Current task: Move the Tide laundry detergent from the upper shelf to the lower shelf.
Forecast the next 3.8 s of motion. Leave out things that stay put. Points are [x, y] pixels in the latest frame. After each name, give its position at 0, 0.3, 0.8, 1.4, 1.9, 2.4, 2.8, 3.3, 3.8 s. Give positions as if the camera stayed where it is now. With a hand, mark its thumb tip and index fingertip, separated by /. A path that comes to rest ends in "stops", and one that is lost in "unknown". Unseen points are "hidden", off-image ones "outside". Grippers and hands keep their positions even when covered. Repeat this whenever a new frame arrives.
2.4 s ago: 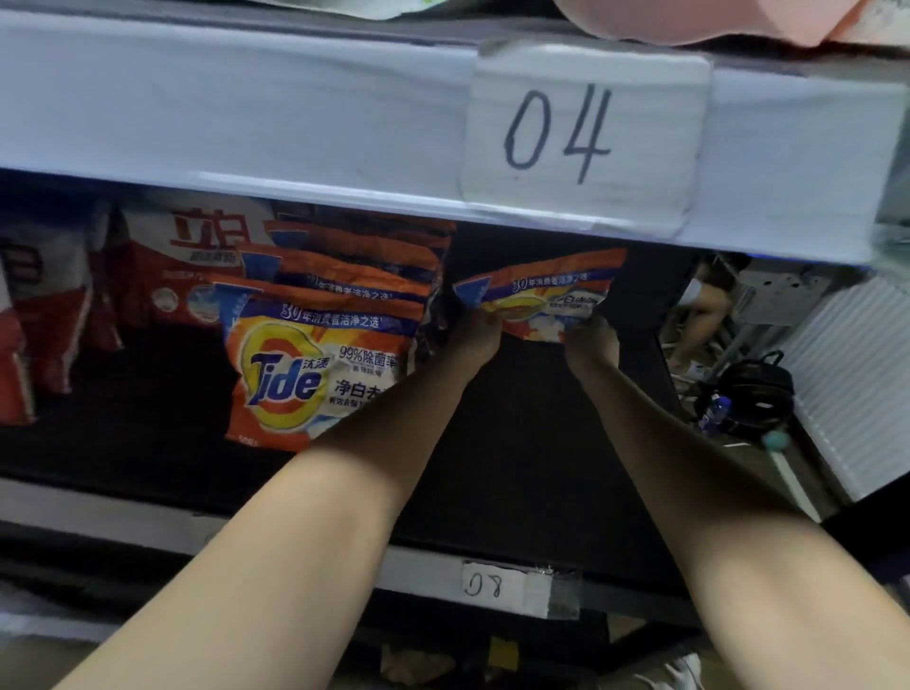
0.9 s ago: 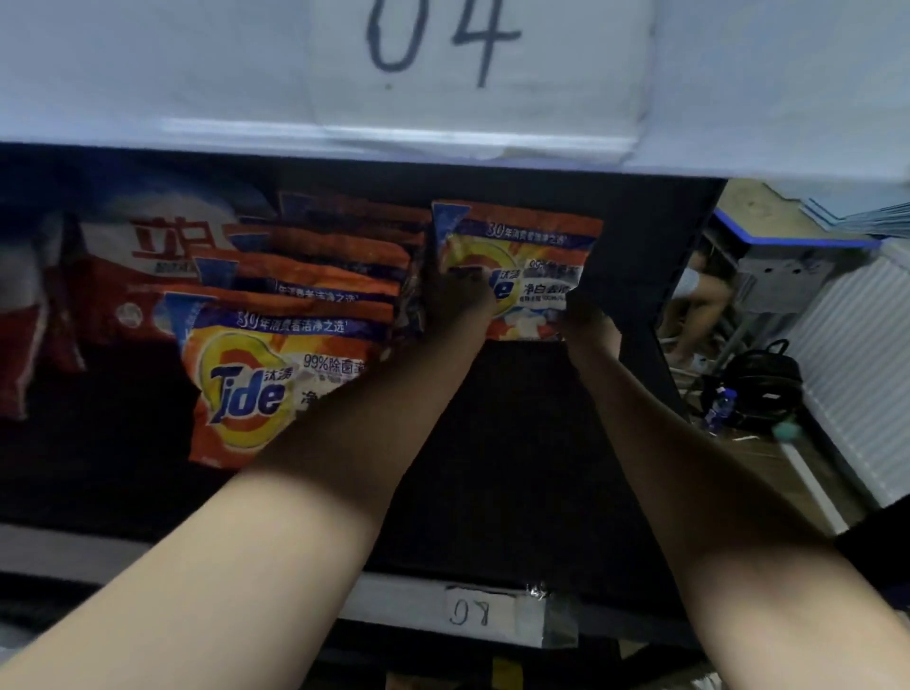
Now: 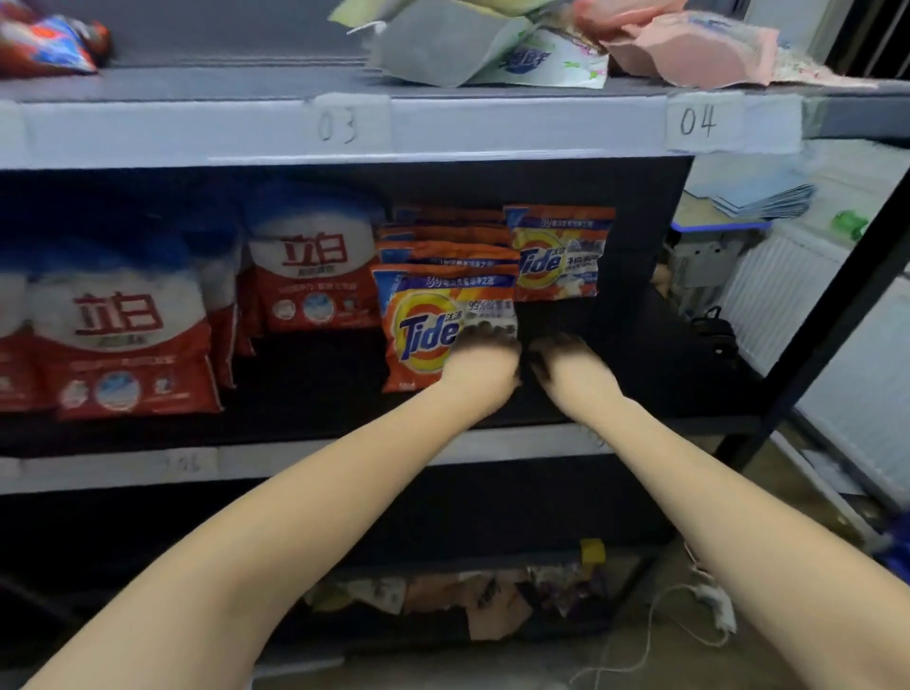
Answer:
left hand: [516, 360]/[507, 345] [349, 337]/[343, 320] outside outside outside outside outside outside outside
right hand: [535, 359]/[531, 346] [370, 358]/[368, 327] outside outside outside outside outside outside [50, 248]/outside

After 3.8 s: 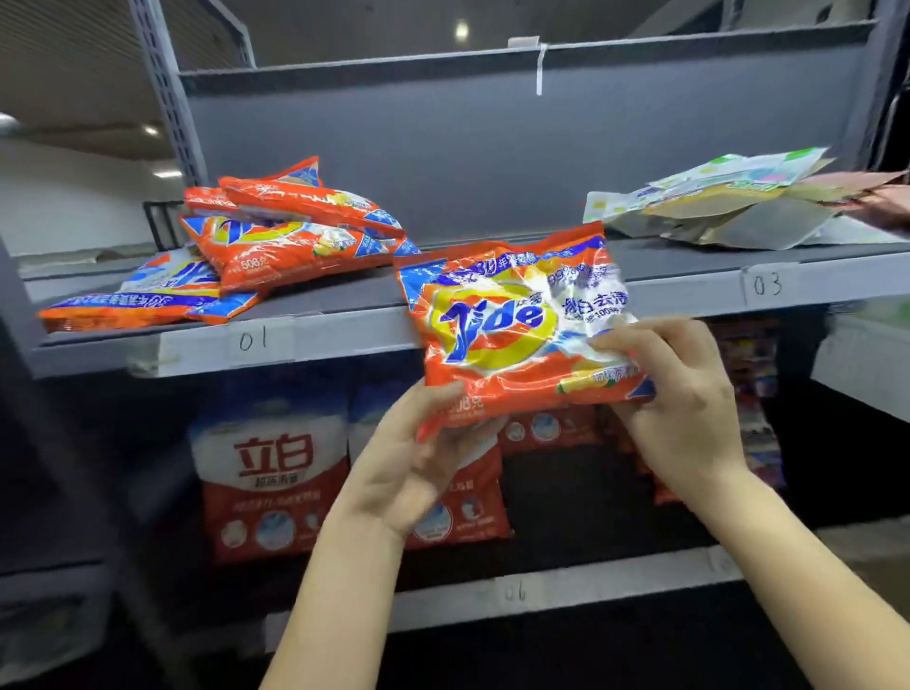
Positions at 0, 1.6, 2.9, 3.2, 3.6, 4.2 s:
orange Tide detergent bag: [519, 327] [861, 416] [767, 373] [752, 372] stops
left hand: [480, 382]/[488, 365] [812, 363]/[820, 365] [779, 351]/[756, 343] [821, 438]/[805, 432] [768, 493]/[754, 473] [569, 513]/[547, 528]
right hand: [603, 388]/[601, 338] outside/[908, 424] [805, 398]/[796, 398] [836, 457]/[819, 442] [809, 495]/[785, 476] [604, 519]/[572, 490]

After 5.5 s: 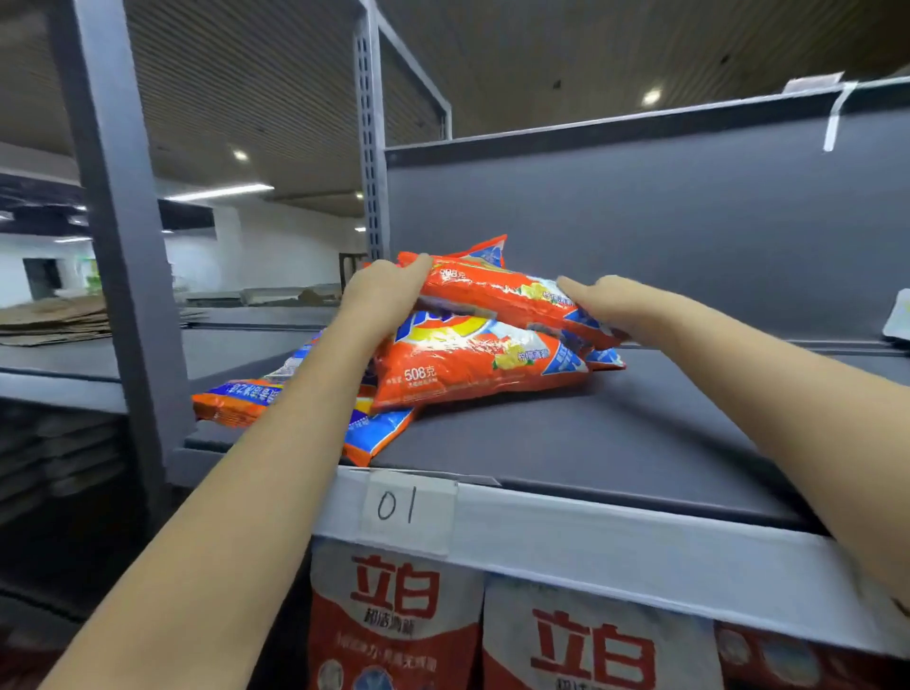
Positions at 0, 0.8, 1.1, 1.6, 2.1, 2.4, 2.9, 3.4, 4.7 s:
orange Tide detergent bag: [505, 296] [528, 262] [555, 270] outside hidden hidden outside outside outside
left hand: [423, 255]/[408, 288] [431, 229]/[441, 269] [447, 261]/[450, 240] outside unknown
right hand: [555, 284]/[570, 321] [563, 259]/[582, 242] [595, 322]/[617, 263] unknown

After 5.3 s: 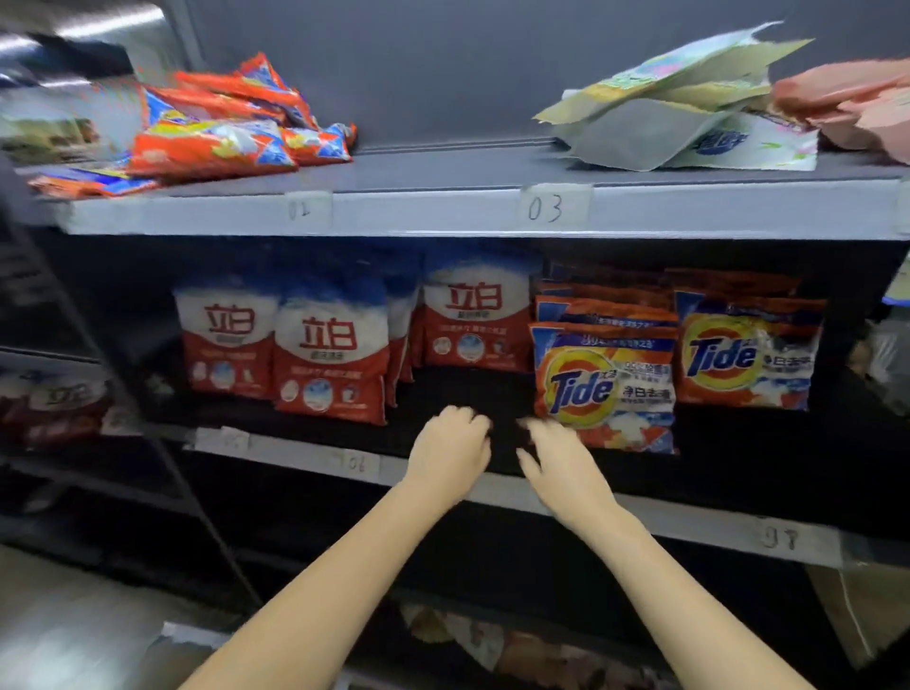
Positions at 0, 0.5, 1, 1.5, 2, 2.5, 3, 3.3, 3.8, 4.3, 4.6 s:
orange Tide detergent bag: [210, 147] [210, 147] [219, 145] [235, 150] [219, 148] [189, 112] [458, 355] [613, 454] [744, 422] [793, 384] [764, 364]
left hand: [488, 429]/[489, 417] [222, 200]/[230, 188] [152, 152]/[139, 133] [168, 120]/[171, 135] [146, 122]/[149, 102] [163, 96]/[168, 90] [444, 285]/[457, 299] [606, 376]/[616, 396] [708, 372]/[710, 380] [727, 346]/[712, 347] [703, 332]/[690, 332]
right hand: [517, 442]/[518, 413] [247, 171]/[241, 143] [259, 133]/[281, 135] [246, 129]/[273, 143] [217, 141]/[246, 148] [163, 134]/[225, 134] [514, 444]/[544, 430] [644, 532]/[681, 530] [786, 483]/[788, 487] [830, 432]/[823, 423] [791, 401]/[791, 398]

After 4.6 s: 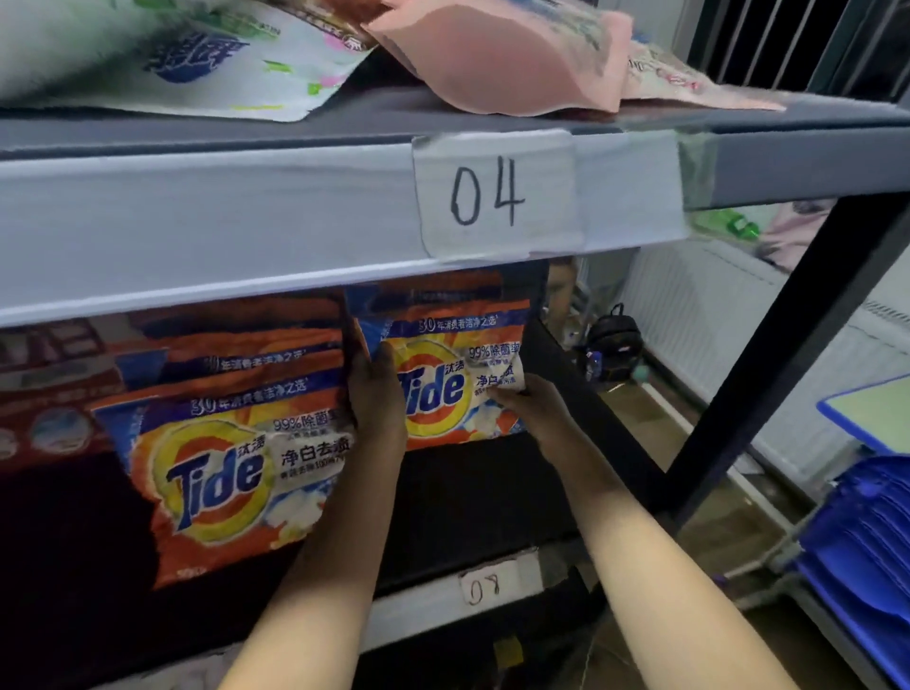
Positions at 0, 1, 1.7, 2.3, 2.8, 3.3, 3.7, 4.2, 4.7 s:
left hand: [384, 340]/[377, 337] [204, 652]/[210, 625] unknown
right hand: [489, 397]/[492, 388] [282, 577]/[290, 538] unknown

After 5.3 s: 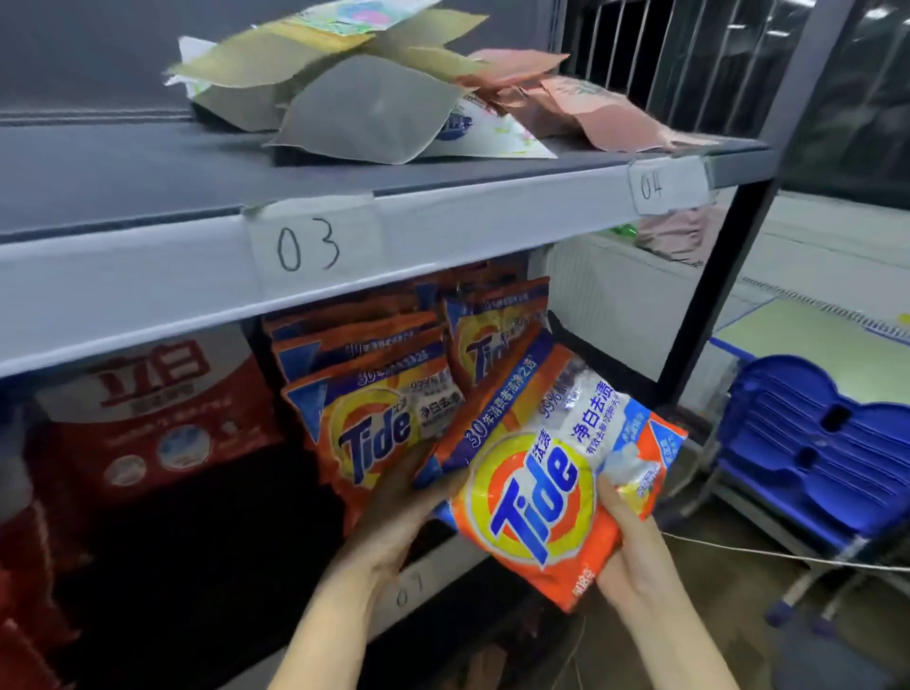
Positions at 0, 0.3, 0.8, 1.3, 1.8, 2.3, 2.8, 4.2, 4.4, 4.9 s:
orange Tide detergent bag: [547, 467] [549, 422] [536, 357] [518, 361] [509, 366] stops
left hand: [482, 469]/[475, 433] [500, 396]/[507, 380] [495, 311]/[496, 304] [483, 309]/[467, 292] [460, 501]/[448, 508] unknown
right hand: [598, 474]/[583, 449] [631, 440]/[586, 433] [579, 386]/[580, 381] [561, 383]/[561, 383] [504, 495]/[480, 466] outside unknown

